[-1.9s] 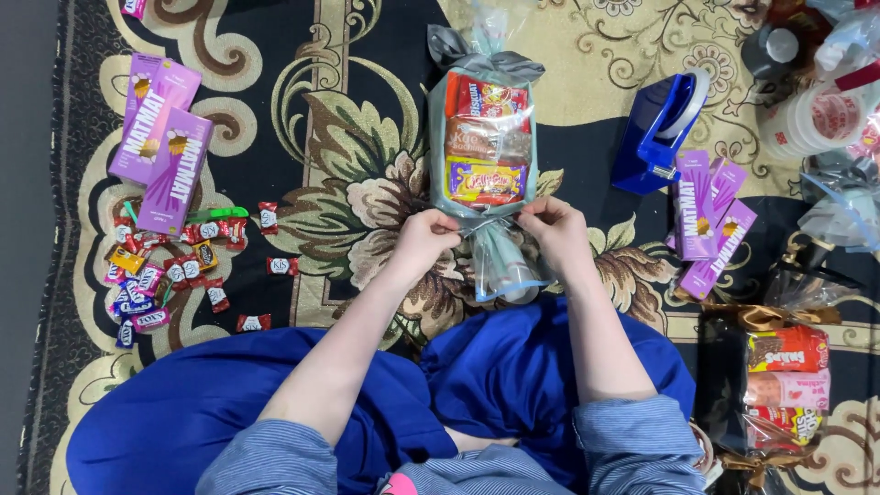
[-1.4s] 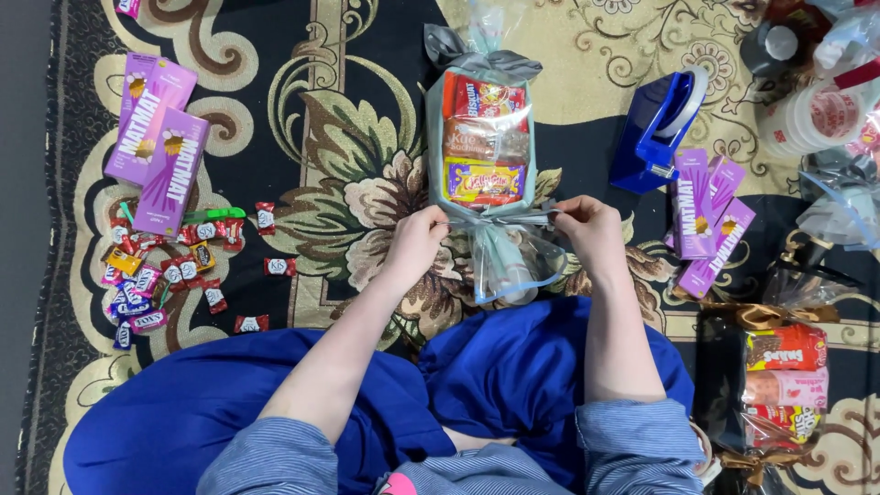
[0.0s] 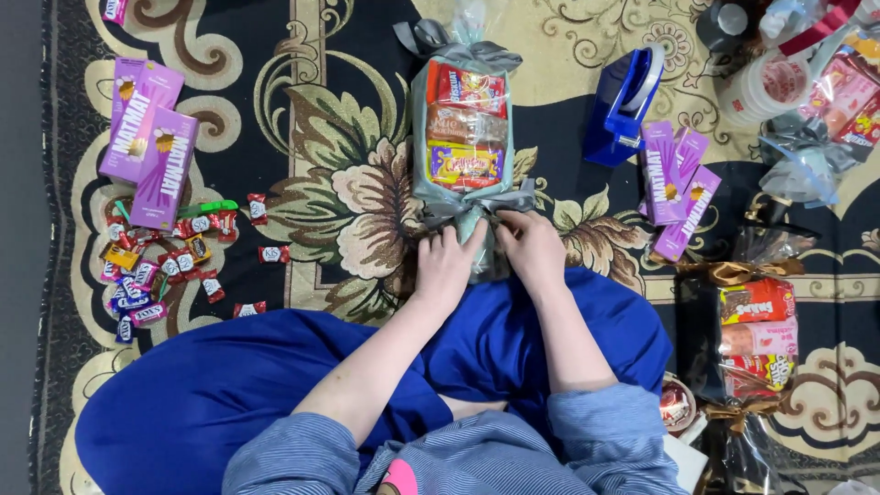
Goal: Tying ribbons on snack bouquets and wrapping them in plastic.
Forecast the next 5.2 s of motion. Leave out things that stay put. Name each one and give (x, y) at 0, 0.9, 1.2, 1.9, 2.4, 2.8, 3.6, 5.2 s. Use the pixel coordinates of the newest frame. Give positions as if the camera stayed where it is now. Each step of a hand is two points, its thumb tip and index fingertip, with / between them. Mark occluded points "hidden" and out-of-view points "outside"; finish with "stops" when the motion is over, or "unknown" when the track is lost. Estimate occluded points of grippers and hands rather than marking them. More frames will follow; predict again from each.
cellophane-wrapped mint snack bouquet with grey ribbons: (465, 131) (467, 132) (466, 134) (467, 136) (472, 143) (476, 141) (482, 143) (500, 137)
left hand: (463, 239)/(482, 217) (495, 261)/(482, 256) (474, 258)/(471, 260) (468, 256)/(465, 259) (446, 295)/(445, 296) (420, 234)/(410, 259) (425, 209)/(429, 200) (383, 106)/(417, 128)
right hand: (503, 232)/(500, 220) (497, 227)/(498, 228) (501, 223)/(501, 218) (502, 215)/(498, 216) (599, 196)/(593, 189) (693, 297)/(696, 293) (581, 216)/(572, 203) (515, 216)/(566, 149)

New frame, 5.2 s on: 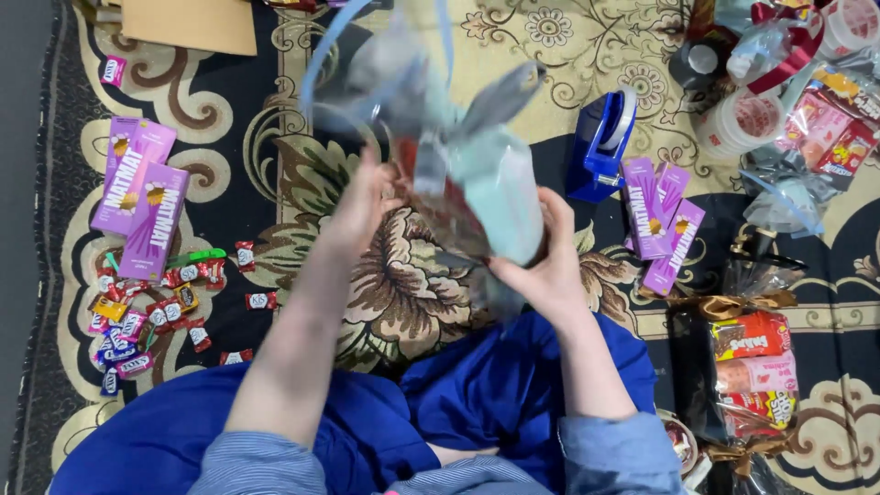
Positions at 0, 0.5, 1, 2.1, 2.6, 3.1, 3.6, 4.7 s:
cellophane-wrapped mint snack bouquet with grey ribbons: (470, 179) (414, 246) (414, 235) (401, 238) (388, 239) (380, 243) (382, 253) (376, 250)
left hand: (359, 151)/(394, 169) (341, 253)/(345, 246) (391, 295)/(388, 277) (463, 261)/(470, 228) (460, 256)/(467, 223) (450, 251)/(452, 228) (406, 218)/(403, 213) (394, 204)/(396, 210)
right hand: (485, 255)/(529, 193) (424, 274)/(401, 263) (481, 290)/(479, 272) (486, 232)/(486, 225) (468, 237)/(471, 229) (461, 240)/(459, 236) (457, 230)/(447, 221) (455, 237)/(460, 228)

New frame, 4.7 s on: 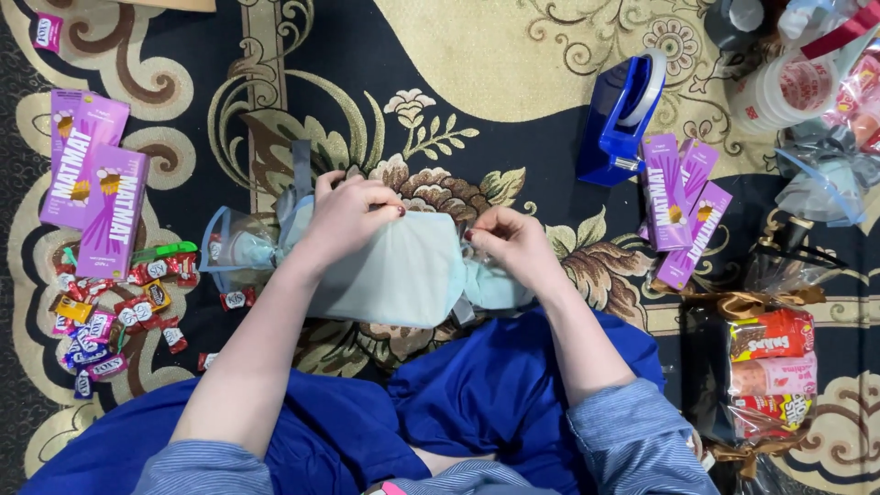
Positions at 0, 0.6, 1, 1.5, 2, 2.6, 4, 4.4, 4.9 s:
cellophane-wrapped mint snack bouquet with grey ribbons: (377, 263) (379, 261) (383, 276) (384, 274) (382, 278) (367, 288) (358, 275) stops
left hand: (397, 210)/(399, 217) (398, 206)/(401, 213) (319, 207)/(325, 206) (360, 238)/(367, 213) (414, 247)/(421, 229) (413, 271)/(411, 260) (429, 259)/(422, 247) stops
right hand: (465, 247)/(471, 237) (462, 248)/(458, 229) (447, 241)/(442, 224) (446, 244)/(445, 223) (436, 260)/(442, 236) (449, 288)/(449, 273) (448, 266)/(446, 262) stops

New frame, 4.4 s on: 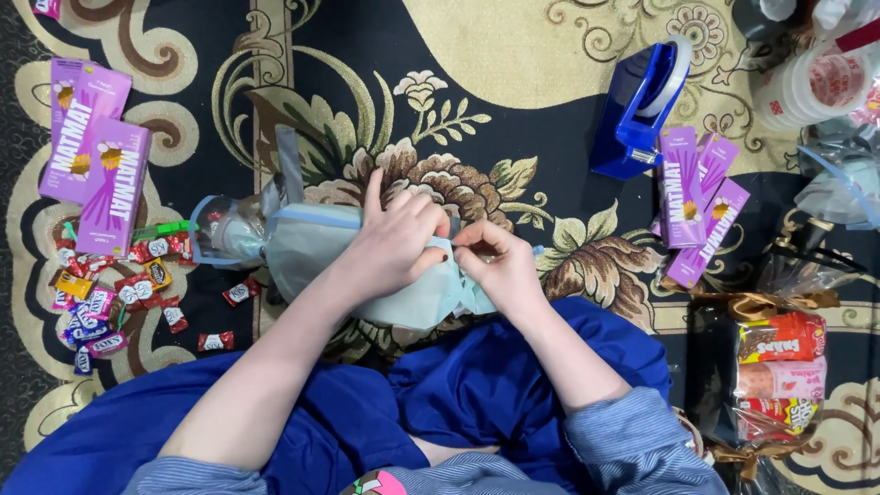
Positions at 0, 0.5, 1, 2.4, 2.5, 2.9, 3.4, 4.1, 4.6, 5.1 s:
cellophane-wrapped mint snack bouquet with grey ribbons: (366, 264) (367, 268) (358, 257) (367, 253) (360, 251) (368, 206) (371, 201) (369, 192) (369, 190) (419, 147)
left hand: (443, 252)/(441, 237) (442, 252)/(440, 239) (425, 254)/(415, 194) (320, 206)/(325, 184) (311, 195)/(305, 171) (326, 274)/(336, 238) (338, 241)/(329, 248) (290, 197)/(276, 183) (274, 181)/(271, 173) (235, 176)/(241, 166)
right hand: (460, 255)/(457, 247) (461, 256)/(459, 246) (458, 239)/(453, 224) (438, 223)/(435, 197) (430, 243)/(425, 201) (450, 261)/(436, 235) (449, 243)/(451, 240) (442, 213)/(457, 174) (421, 261)/(393, 224) (482, 200)/(493, 167)

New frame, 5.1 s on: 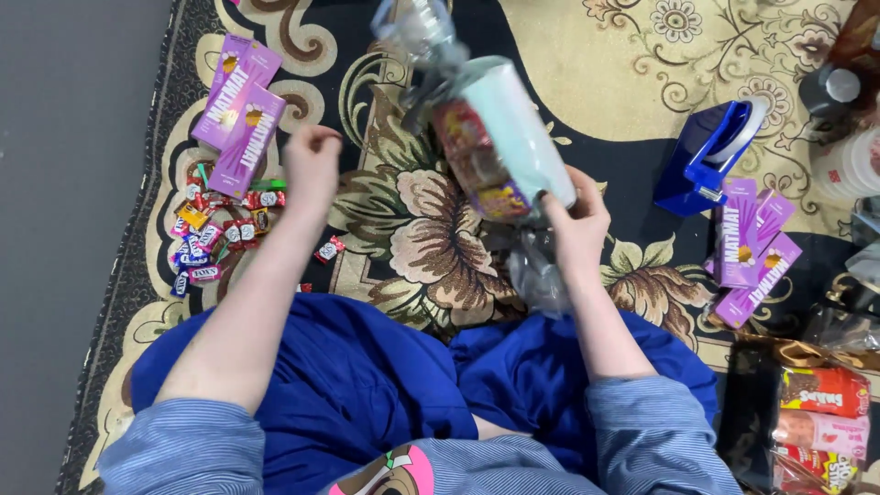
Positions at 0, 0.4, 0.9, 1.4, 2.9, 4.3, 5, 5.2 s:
cellophane-wrapped mint snack bouquet with grey ribbons: (495, 144) (512, 145) (519, 148) (525, 158) (525, 154) (528, 150) (511, 159) (511, 165)
left hand: (332, 144)/(338, 138) (436, 216)/(443, 208) (456, 227)/(460, 216) (498, 260)/(494, 258) (505, 236)/(497, 238) (481, 241)/(481, 249) (477, 270)/(486, 265) (473, 281)/(489, 274)
right hand: (543, 200)/(558, 172) (555, 196)/(554, 195) (562, 237)/(563, 225) (556, 262)/(554, 259) (536, 255)/(542, 252) (534, 248)/(530, 250) (520, 266)/(519, 265) (513, 273)/(512, 263)

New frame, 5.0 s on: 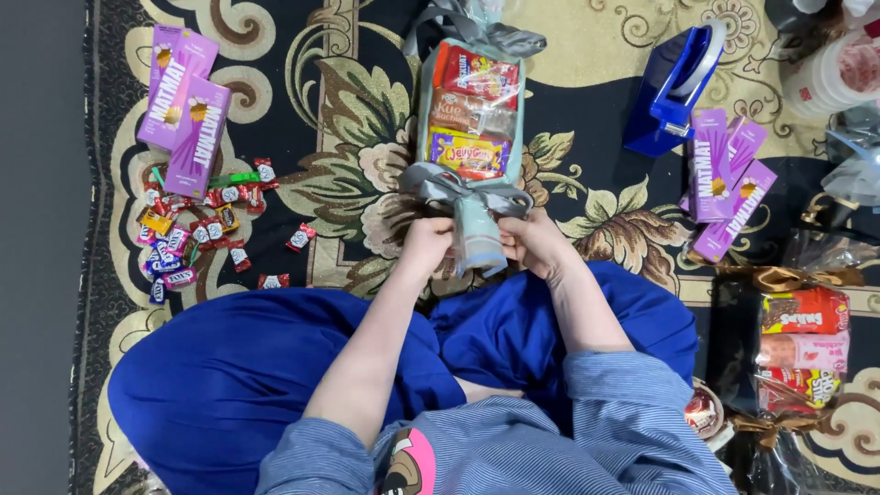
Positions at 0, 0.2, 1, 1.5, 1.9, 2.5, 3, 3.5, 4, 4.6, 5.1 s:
cellophane-wrapped mint snack bouquet with grey ribbons: (473, 115) (475, 123) (427, 180) (432, 186) (431, 190) (438, 191) (442, 186) (447, 185) (447, 192) (442, 193) (438, 190)
left hand: (455, 236)/(462, 229) (452, 247)/(467, 239) (299, 194)/(303, 174) (255, 160)/(254, 168) (251, 148)/(253, 163) (255, 150)/(258, 166) (281, 243)/(275, 218) (257, 219)/(265, 209) (284, 206)/(284, 206) (395, 187)/(406, 193) (490, 216)/(499, 216)
right hand: (495, 226)/(494, 225) (489, 234)/(489, 225) (582, 161)/(583, 157) (576, 182)/(573, 189) (593, 174)/(581, 200) (599, 178)/(584, 201) (578, 244)/(584, 226) (584, 241)/(585, 229) (587, 239)/(585, 228) (544, 177)/(556, 183) (555, 179)/(544, 166)

